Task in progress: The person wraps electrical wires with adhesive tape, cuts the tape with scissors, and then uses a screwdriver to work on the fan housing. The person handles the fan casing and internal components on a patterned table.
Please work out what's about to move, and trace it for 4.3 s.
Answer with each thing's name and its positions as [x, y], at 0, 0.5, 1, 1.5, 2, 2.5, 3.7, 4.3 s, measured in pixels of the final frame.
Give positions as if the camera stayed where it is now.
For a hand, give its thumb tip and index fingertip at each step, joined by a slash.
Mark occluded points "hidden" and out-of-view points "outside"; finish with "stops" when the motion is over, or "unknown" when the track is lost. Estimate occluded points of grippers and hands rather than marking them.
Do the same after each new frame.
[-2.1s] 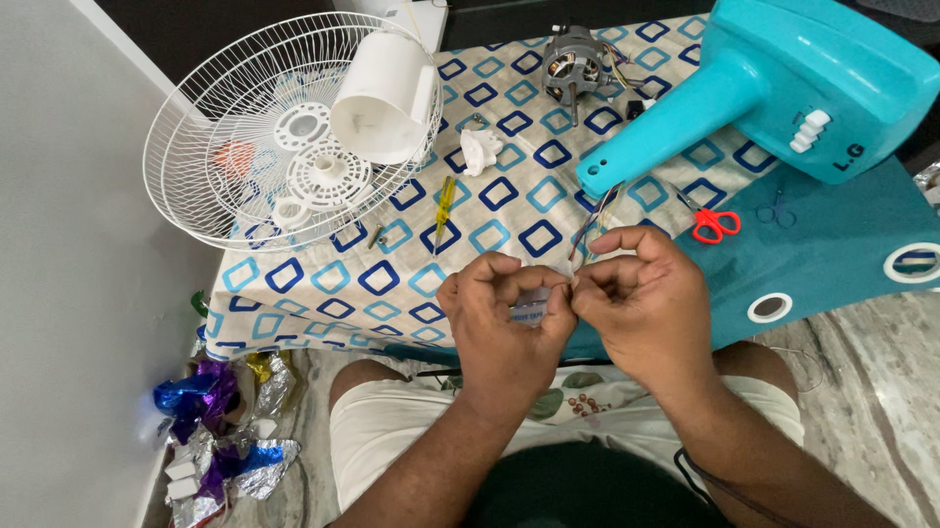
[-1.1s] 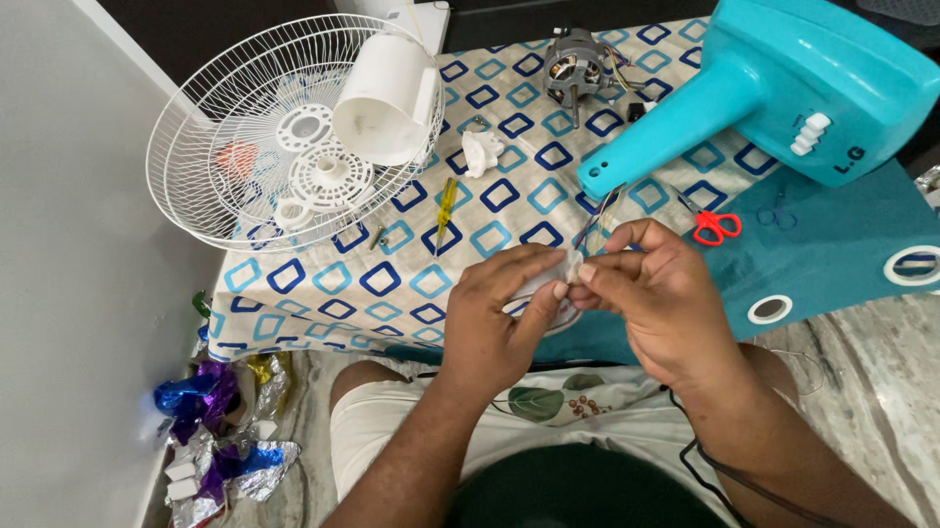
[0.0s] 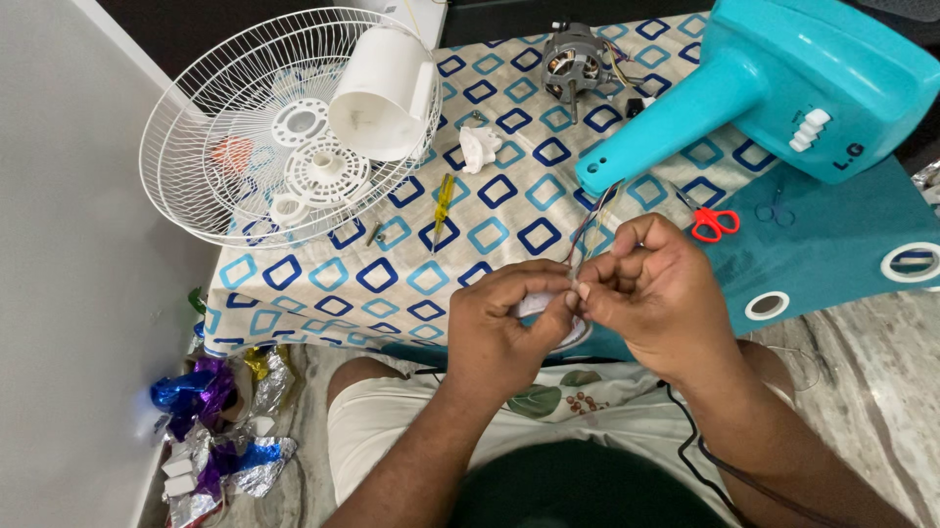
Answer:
roll of clear adhesive tape: [554, 318] [560, 336] [543, 299] [545, 272] [543, 266] [538, 274] [510, 265] [527, 261]
red-handled scissors: [708, 219] [708, 219] [708, 219] [708, 219] [708, 219] [705, 220] [610, 265] [665, 211]
left hand: [570, 302]/[568, 285] [566, 301]/[567, 289] [567, 301]/[557, 272] [559, 297]/[544, 297] [558, 300]/[544, 293] [574, 295]/[537, 282] [554, 271]/[501, 277] [522, 280]/[500, 272]
right hand: [586, 288]/[614, 255] [597, 291]/[622, 258] [578, 290]/[572, 289] [629, 235]/[619, 247] [672, 224]/[653, 225] [709, 234]/[719, 216] [598, 280]/[595, 265] [641, 228]/[654, 211]

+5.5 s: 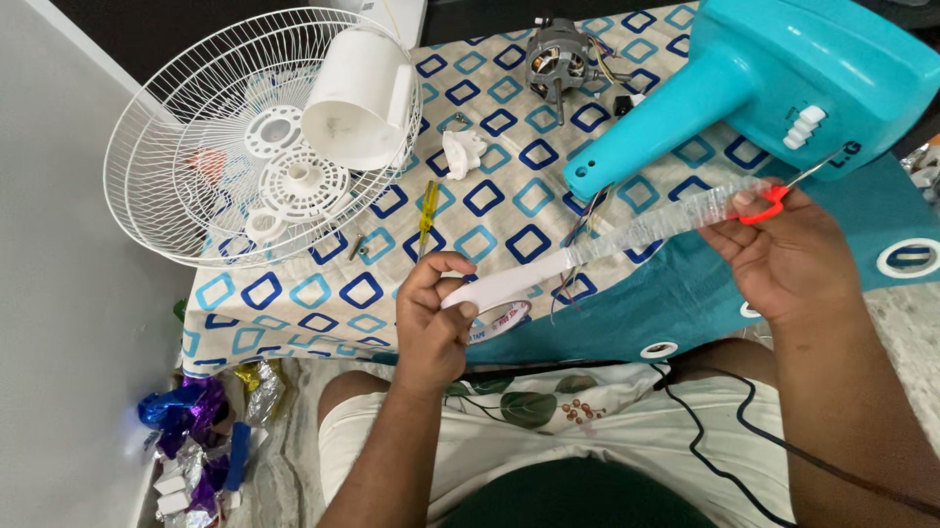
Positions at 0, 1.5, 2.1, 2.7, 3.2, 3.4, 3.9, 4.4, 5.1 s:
roll of clear adhesive tape: [489, 309] [531, 106] [523, 94] [511, 114] stops
red-handled scissors: [774, 198] [702, 199] [681, 209] [673, 216] [573, 276] [545, 314] [535, 339] [529, 339] [528, 334]
strip of clear tape: [654, 227] [628, 265] [603, 279] [593, 276] [522, 292] [514, 316] [511, 308] [505, 316] [509, 320]
left hand: [467, 310]/[466, 271] [524, 160]/[532, 142] [510, 137]/[519, 106] [614, 238]/[604, 211] [516, 248]/[519, 253] [504, 254]/[509, 260] [491, 248]/[484, 260] stops
right hand: [745, 201]/[760, 194] [676, 206]/[689, 198] [659, 226]/[666, 211] [649, 236]/[648, 220] [562, 295]/[552, 274] [537, 338]/[522, 310] [521, 364]/[533, 353] [520, 369]/[534, 355] [513, 365]/[531, 360]

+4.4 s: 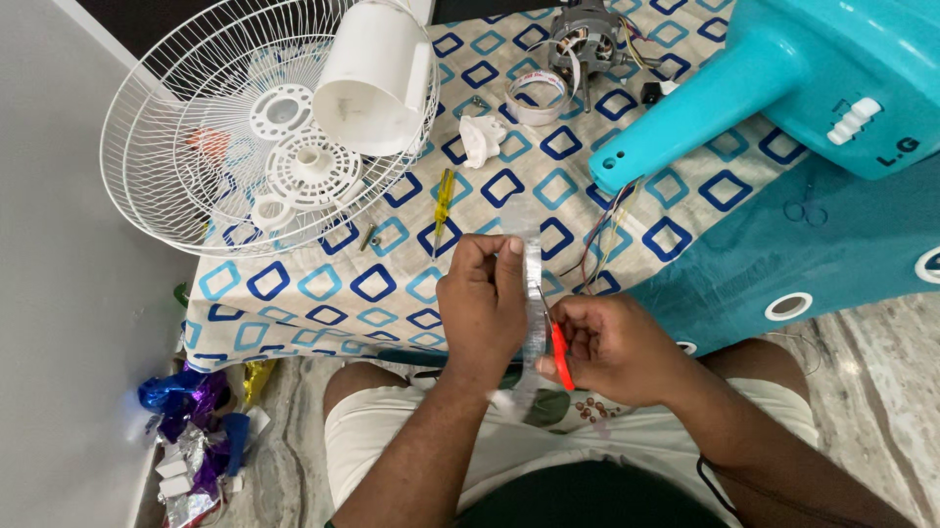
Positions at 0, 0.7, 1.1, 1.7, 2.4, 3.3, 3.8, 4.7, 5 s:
red-handled scissors: [555, 340] [554, 335] [562, 337] [561, 331] [563, 326] [578, 325] [574, 322] [579, 361] [583, 364]
strip of clear tape: [530, 315] [534, 320] [545, 325] [548, 326] [547, 334] [540, 358] [523, 358] [519, 365] [528, 360]
left hand: [516, 241]/[508, 253] [517, 240]/[509, 255] [530, 248]/[523, 261] [534, 256]/[529, 270] [538, 263]/[535, 278] [560, 289]/[559, 304] [553, 299]/[555, 305] [538, 296]/[572, 323] [545, 307]/[547, 323]
right hand: [542, 369]/[557, 355] [535, 366]/[553, 361] [540, 359]/[552, 356] [539, 354]/[546, 347] [540, 351]/[552, 347] [556, 354]/[562, 336] [558, 350]/[561, 331] [554, 413]/[561, 279] [558, 419]/[549, 280]

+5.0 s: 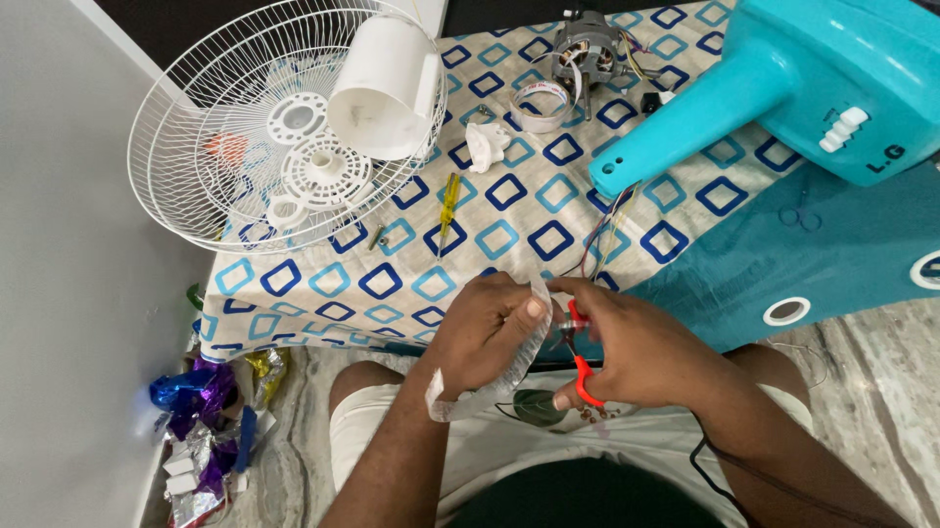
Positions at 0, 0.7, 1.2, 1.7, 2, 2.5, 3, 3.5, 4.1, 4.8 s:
red-handled scissors: [579, 358] [578, 309] [595, 305] [602, 293] [572, 335] [558, 355] [559, 347] [560, 348] [565, 333] [566, 337]
strip of clear tape: [526, 352] [546, 323] [550, 327] [553, 310] [538, 311] [534, 326] [529, 320] [528, 307] [539, 301] [540, 311]
left hand: [542, 301]/[544, 319] [534, 260]/[538, 267] [493, 270]/[554, 282] [541, 279]/[551, 282] [526, 260]/[526, 272] [523, 259]/[509, 272] [517, 249]/[507, 267] [508, 249]/[522, 260] [526, 262]/[529, 284] [532, 267]/[536, 294]
right hand: [555, 410]/[547, 279] [545, 329]/[551, 318] [562, 329]/[570, 315] [567, 312]/[574, 295] [552, 371]/[547, 339] [534, 383]/[544, 365] [538, 386]/[559, 375] [538, 378]/[552, 372] [546, 358]/[573, 358] [549, 363]/[552, 365]

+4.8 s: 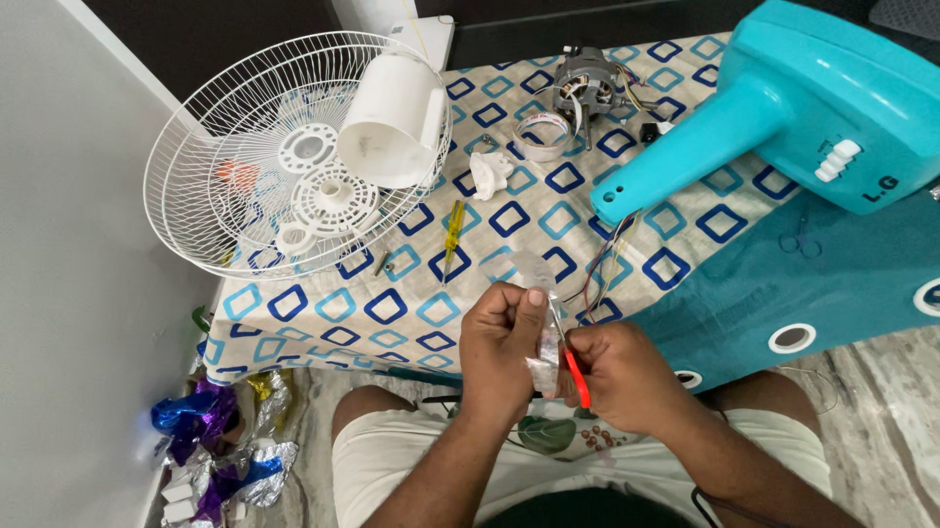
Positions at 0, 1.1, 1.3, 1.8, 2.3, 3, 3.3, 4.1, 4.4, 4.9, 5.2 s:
red-handled scissors: [570, 361] [582, 364] [584, 359] [575, 371] [579, 394] [586, 392] [588, 378] [586, 370] [584, 366] [586, 366] [580, 374]
strip of clear tape: [545, 334] [559, 348] [555, 349] [544, 323] [547, 372] [566, 359] [570, 367] [565, 362] [564, 360] [565, 364] [527, 369]
left hand: [537, 292]/[540, 318] [566, 319]/[557, 344] [558, 318]/[555, 334] [526, 318]/[536, 298] [417, 300]/[508, 293] [544, 305]/[543, 333] [555, 312]/[550, 344] [564, 331]/[557, 360] [566, 330]/[567, 357] [568, 342]/[553, 352] [552, 340]/[528, 326]
right hand: [553, 386]/[557, 389] [549, 386]/[571, 378] [547, 388]/[582, 380] [541, 409]/[577, 394] [549, 437]/[569, 409] [547, 408]/[560, 385] [550, 407]/[577, 382] [555, 396]/[566, 371] [552, 389]/[558, 374] [553, 385]/[561, 382] [546, 403]/[576, 393]

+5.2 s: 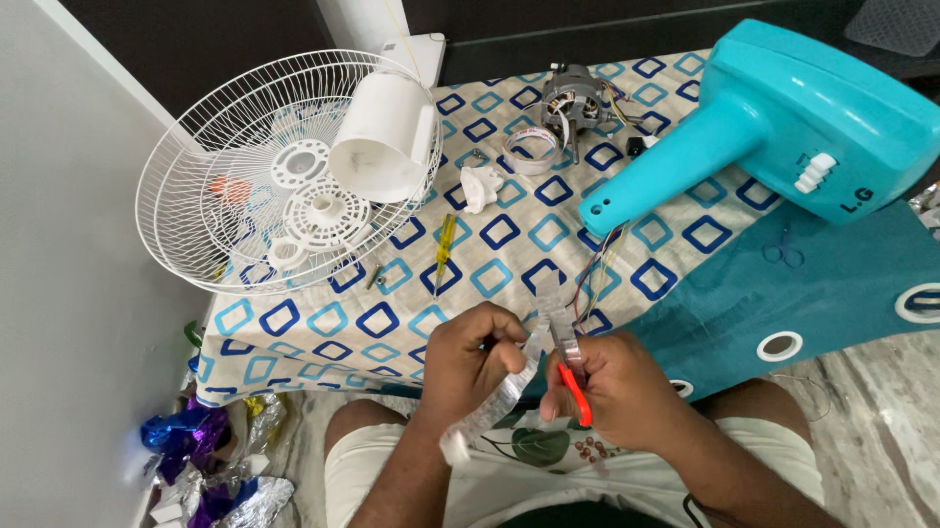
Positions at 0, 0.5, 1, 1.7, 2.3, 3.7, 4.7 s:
red-handled scissors: [570, 383] [573, 392] [574, 391] [571, 384] [576, 381] [579, 374] [600, 342]
strip of clear tape: [517, 378] [547, 384] [557, 381] [551, 386] [548, 391] [508, 421] [510, 412]
left hand: [540, 350]/[518, 336] [533, 328]/[530, 334] [547, 318]/[538, 347] [546, 322]/[539, 350] [554, 330]/[544, 356] [549, 358]/[536, 376] [559, 358]/[563, 381]
right hand: [537, 412]/[566, 402] [541, 427]/[570, 406] [544, 424]/[547, 392] [536, 413]/[569, 403] [544, 409]/[569, 392] [545, 396]/[558, 390] [584, 357]/[562, 293]

